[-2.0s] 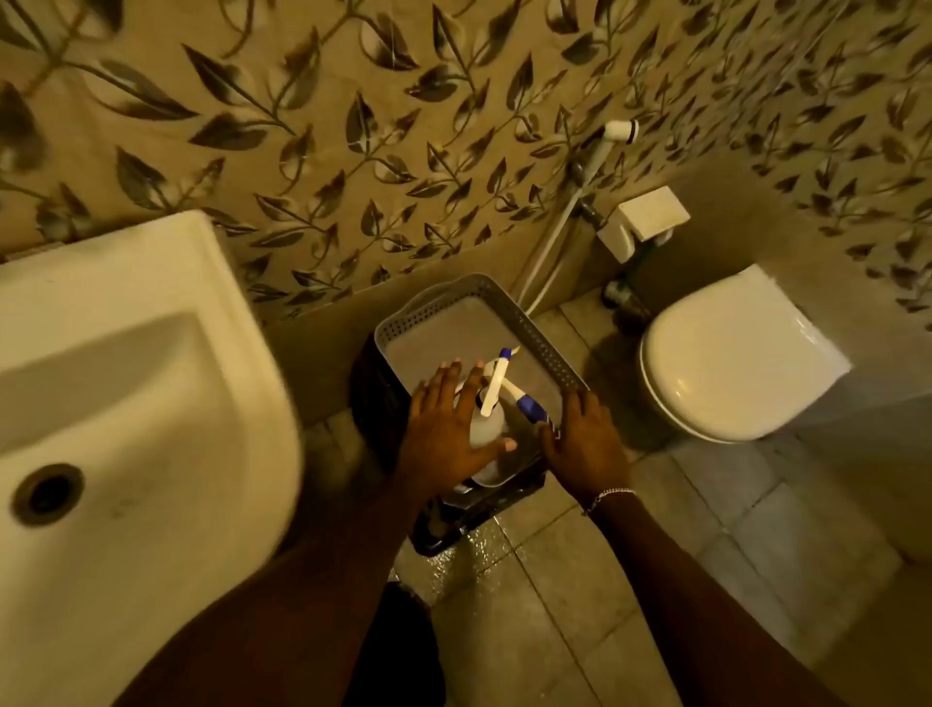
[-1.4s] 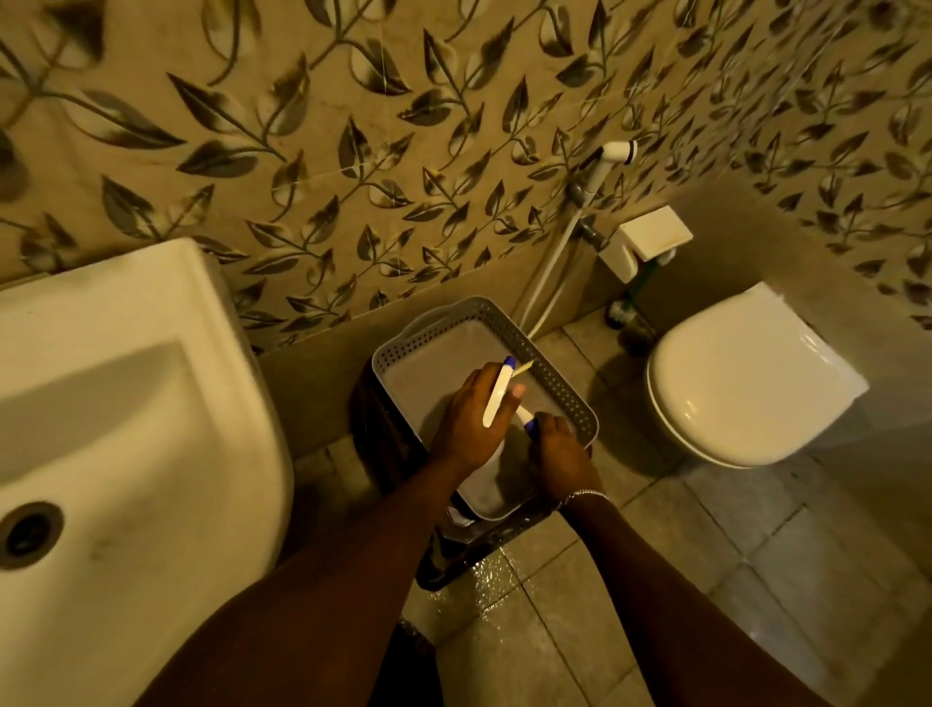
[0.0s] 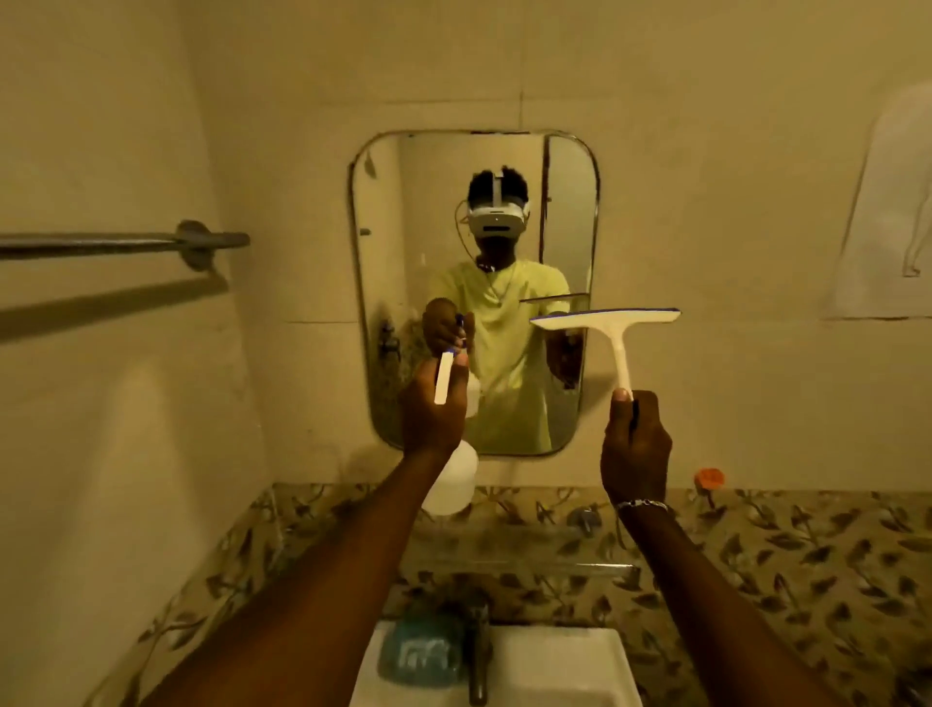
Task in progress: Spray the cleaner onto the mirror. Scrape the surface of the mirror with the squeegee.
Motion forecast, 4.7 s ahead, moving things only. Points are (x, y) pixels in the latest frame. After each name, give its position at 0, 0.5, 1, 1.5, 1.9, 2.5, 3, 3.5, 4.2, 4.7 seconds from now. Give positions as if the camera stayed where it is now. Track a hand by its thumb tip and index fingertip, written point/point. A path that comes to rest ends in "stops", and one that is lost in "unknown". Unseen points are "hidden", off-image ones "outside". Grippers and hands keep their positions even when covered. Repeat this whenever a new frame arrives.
white spray bottle: (449, 452) (395, 415) (429, 534) (387, 523) (356, 511) (361, 487) (481, 418) (485, 530) (452, 529) (438, 518)
white squeegee with blue grip: (617, 347) (556, 296) (568, 325) (435, 168) (415, 184) (440, 505) (528, 503) (586, 503) (507, 164) (496, 266)
left hand: (458, 357)/(460, 374) (407, 310)/(408, 332) (433, 435)/(439, 461) (392, 430)/(400, 446) (361, 420)/(370, 441) (375, 398)/(382, 407) (499, 320)/(501, 333) (503, 430)/(505, 451) (471, 434)/(475, 444) (453, 429)/(458, 442)
right hand: (624, 394)/(617, 411) (558, 338)/(556, 335) (571, 364)/(560, 376) (431, 178)/(431, 184) (405, 198)/(412, 204) (428, 518)/(432, 526) (521, 525)/(526, 522) (585, 528)/(577, 531) (513, 175)/(511, 184) (493, 295)/(490, 293)

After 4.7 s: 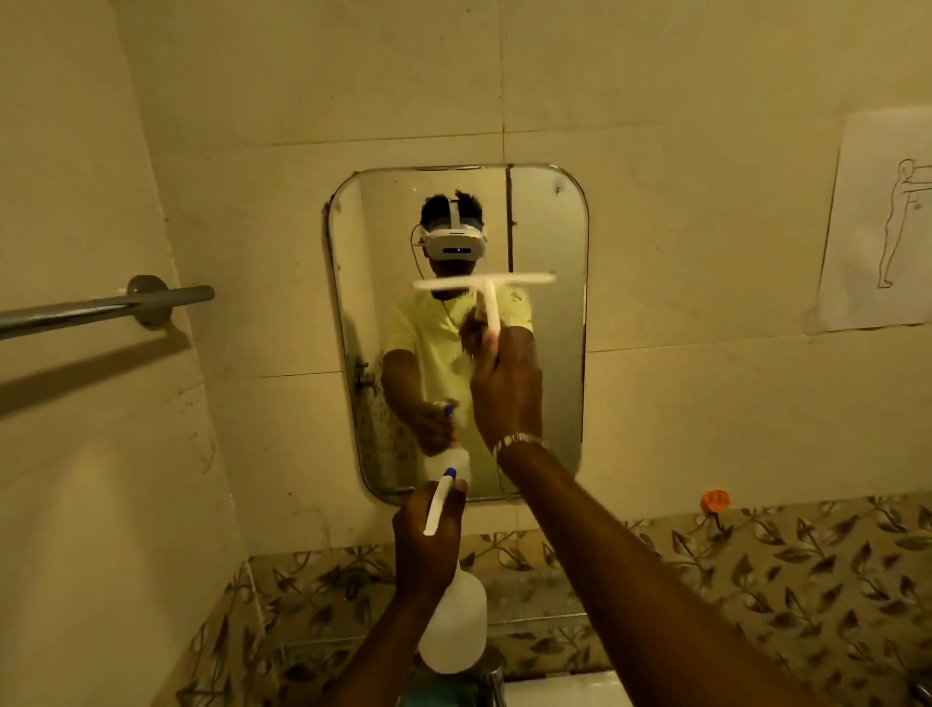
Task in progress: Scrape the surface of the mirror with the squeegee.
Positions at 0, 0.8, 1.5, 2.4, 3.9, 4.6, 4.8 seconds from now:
white spray bottle: (451, 590) (455, 599) (459, 609) (474, 517) (457, 616) (447, 613) (448, 625)
white squeegee with blue grip: (491, 305) (569, 265) (571, 413) (593, 521) (554, 181) (554, 441) (556, 537)
left hand: (458, 485)/(463, 497) (462, 492)/(470, 509) (466, 505)/(472, 518) (481, 417)/(481, 435) (459, 525)/(463, 531) (450, 510)/(454, 519) (451, 519)/(457, 532)
right hand: (492, 337)/(487, 334) (578, 291)/(563, 300) (578, 449)/(570, 446) (604, 551)/(589, 554) (569, 193)/(554, 216) (560, 475)/(551, 470) (563, 560)/(555, 558)

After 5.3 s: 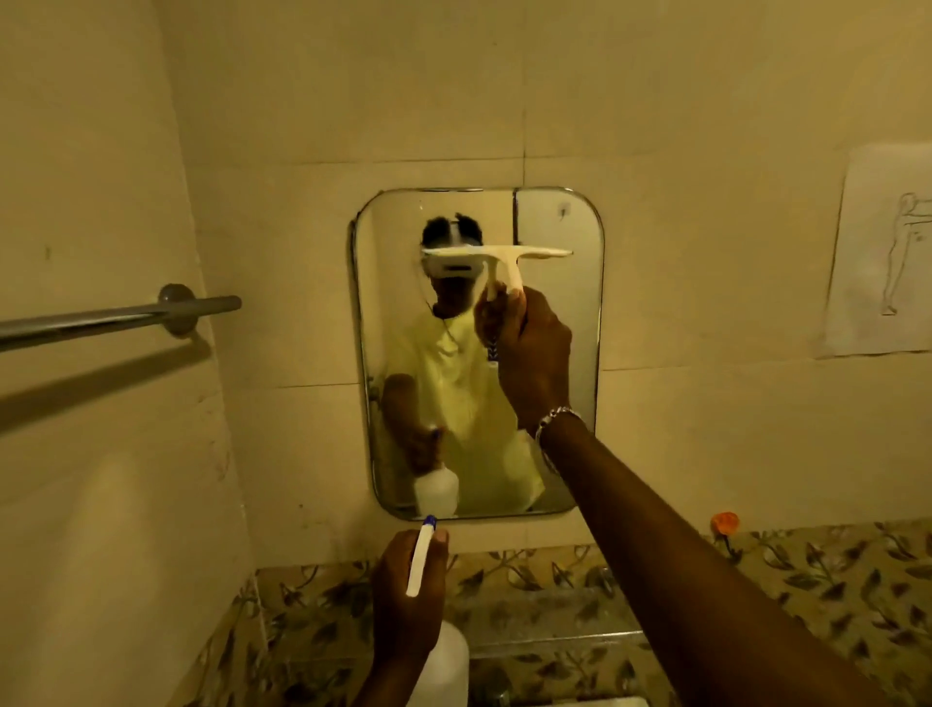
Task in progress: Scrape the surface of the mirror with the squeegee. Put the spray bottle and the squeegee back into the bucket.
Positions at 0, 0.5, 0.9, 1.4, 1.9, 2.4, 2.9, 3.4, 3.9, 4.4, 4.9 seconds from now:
white spray bottle: (437, 637) (404, 629) (404, 634) (393, 706) (379, 654) (356, 649) (349, 680) (394, 619) (511, 580) (691, 641) outside
white squeegee with blue grip: (511, 273) (460, 204) (450, 308) (495, 585) (427, 263) (384, 319) (448, 580) (476, 476) (582, 466) (754, 544) outside
left hand: (439, 537)/(445, 548) (406, 529)/(410, 543) (406, 539)/(412, 552) (406, 589)/(412, 597) (383, 551)/(383, 566) (360, 541)/(365, 551) (364, 561)/(370, 570) (407, 508)/(409, 518) (527, 477)/(526, 488) (724, 540)/(711, 551) outside
right hand: (521, 292)/(506, 298) (467, 217)/(461, 230) (453, 333)/(450, 339) (491, 608)/(481, 614) (431, 286)/(428, 289) (381, 345)/(387, 340) (442, 610)/(440, 610) (481, 511)/(474, 515) (591, 503)/(583, 501) (761, 584)/(754, 588) outside

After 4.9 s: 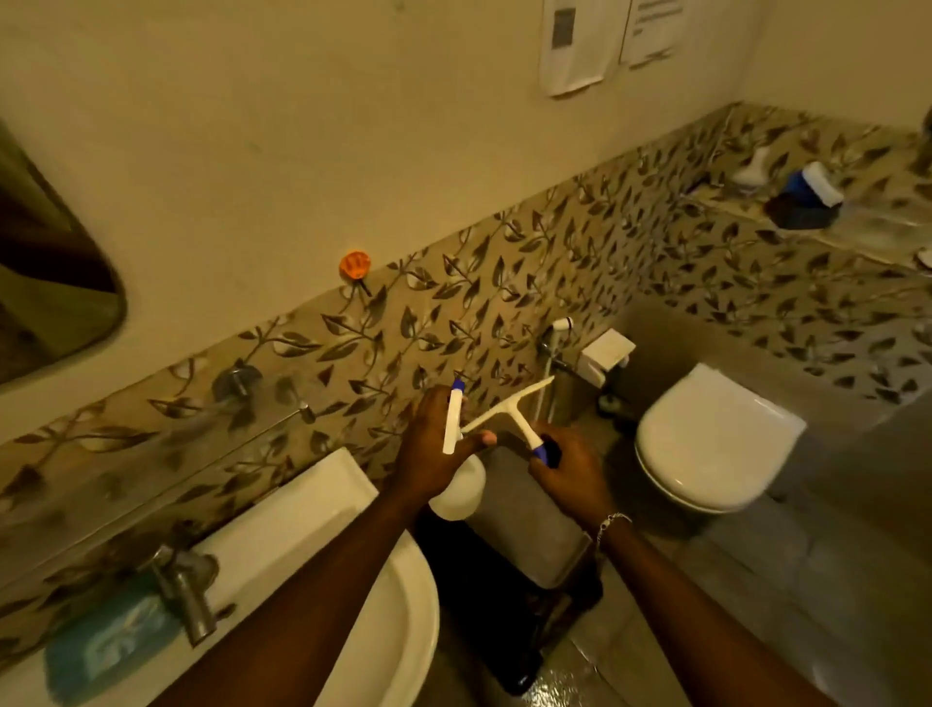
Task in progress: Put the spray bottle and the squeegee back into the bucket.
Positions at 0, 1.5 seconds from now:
white spray bottle: (457, 469) (533, 518)
white squeegee with blue grip: (520, 420) (546, 501)
left hand: (499, 431)/(464, 410) (554, 532)/(528, 485)
right hand: (527, 459)/(532, 426) (560, 514)/(558, 494)

